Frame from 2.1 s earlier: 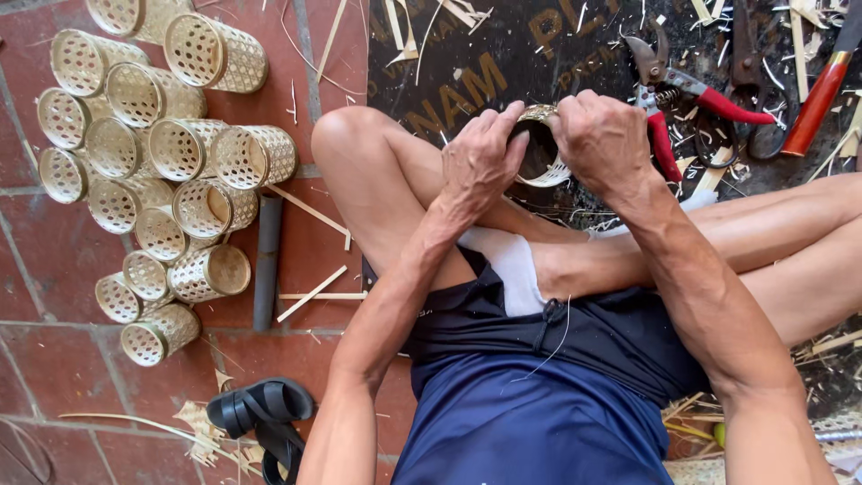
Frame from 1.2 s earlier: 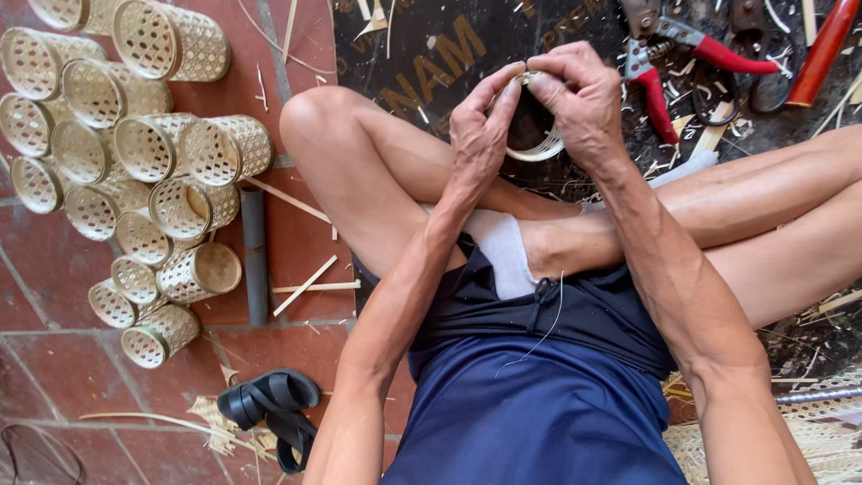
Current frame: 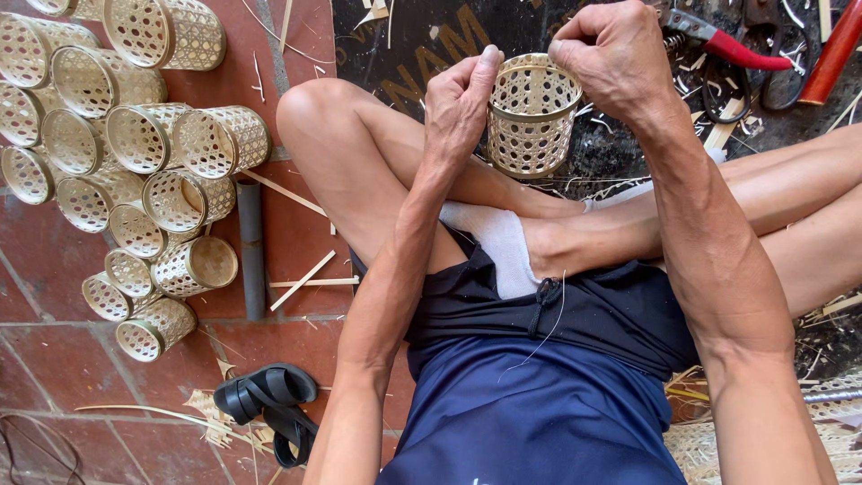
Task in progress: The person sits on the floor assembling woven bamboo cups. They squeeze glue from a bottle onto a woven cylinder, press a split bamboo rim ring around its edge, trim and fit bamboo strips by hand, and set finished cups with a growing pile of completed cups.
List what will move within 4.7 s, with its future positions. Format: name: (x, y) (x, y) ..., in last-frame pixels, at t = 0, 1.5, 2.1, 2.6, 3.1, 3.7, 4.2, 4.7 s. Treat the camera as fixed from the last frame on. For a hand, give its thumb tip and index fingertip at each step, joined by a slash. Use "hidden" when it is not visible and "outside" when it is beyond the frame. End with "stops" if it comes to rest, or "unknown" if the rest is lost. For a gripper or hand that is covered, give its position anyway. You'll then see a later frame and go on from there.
woven bamboo cylinder cup: (532, 117) (556, 125) (544, 146) (532, 125) (531, 134) (537, 123) (539, 105) (538, 111)
round woven bamboo base disc: hidden hidden hidden hidden hidden (594, 71) (540, 113) (537, 110)
left hand: (493, 58)/(503, 64) (517, 103)/(532, 76) (523, 112)/(522, 91) (513, 91)/(515, 68) (524, 95)/(521, 88) (495, 122)/(500, 103) (501, 119)/(499, 105) (496, 122)/(491, 104)
right hand: (561, 46)/(558, 43) (565, 94)/(567, 80) (540, 112)/(536, 99) (577, 38)/(578, 24) unknown

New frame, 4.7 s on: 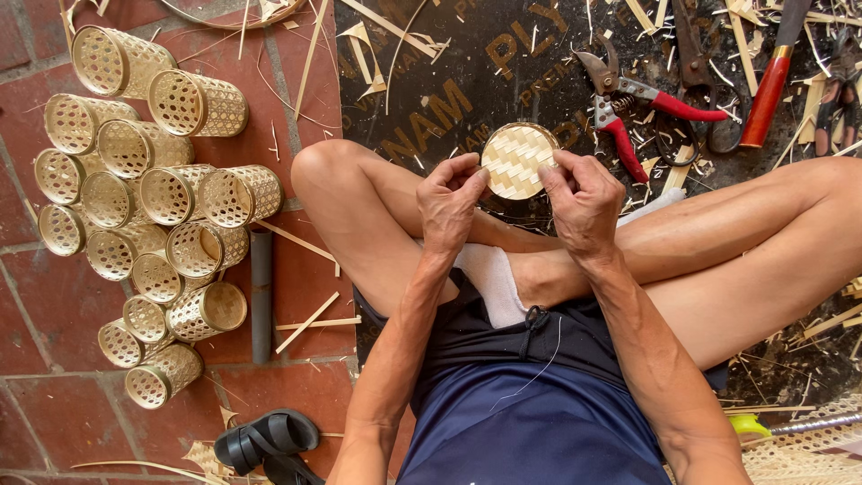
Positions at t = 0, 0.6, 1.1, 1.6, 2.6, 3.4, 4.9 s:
left hand: (484, 173)/(479, 158) (492, 169)/(486, 159) (501, 174)/(481, 144) (501, 172)/(483, 143) (502, 181)/(491, 146) (485, 194)/(479, 157) (485, 146)/(479, 147)
right hand: (544, 167)/(555, 155) (549, 160)/(560, 151) (547, 153)/(558, 150) (528, 167)/(545, 132) (520, 174)/(543, 134) (550, 174)/(562, 136) (541, 140)/(545, 133)

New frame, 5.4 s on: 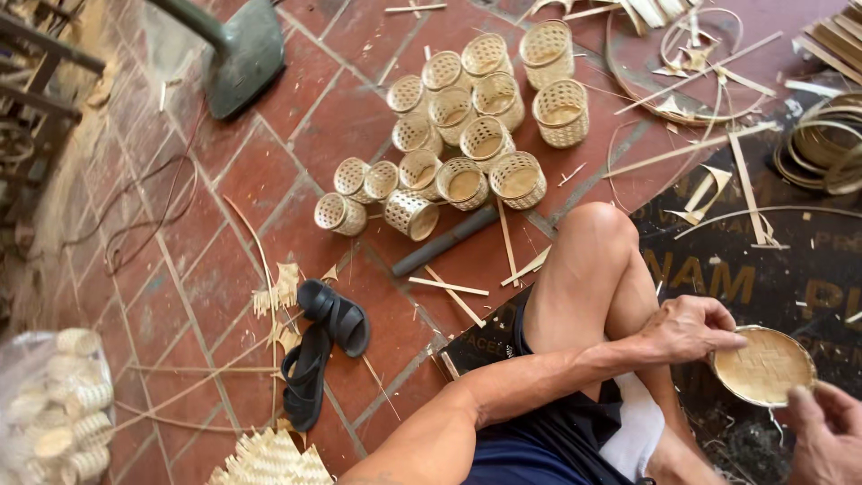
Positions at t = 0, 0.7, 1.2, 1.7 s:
woven bamboo cylinder cup: (761, 368) (791, 365) (728, 413) (732, 408)
round woven bamboo base disc: (762, 365) (789, 362) (730, 412) (734, 408)
left hand: (745, 343)/(731, 338) (759, 350)/(765, 321) (702, 392)/(716, 366) (662, 262)/(661, 242)
right hand: (790, 387)/(801, 385) (782, 390)/(811, 369) outside outside

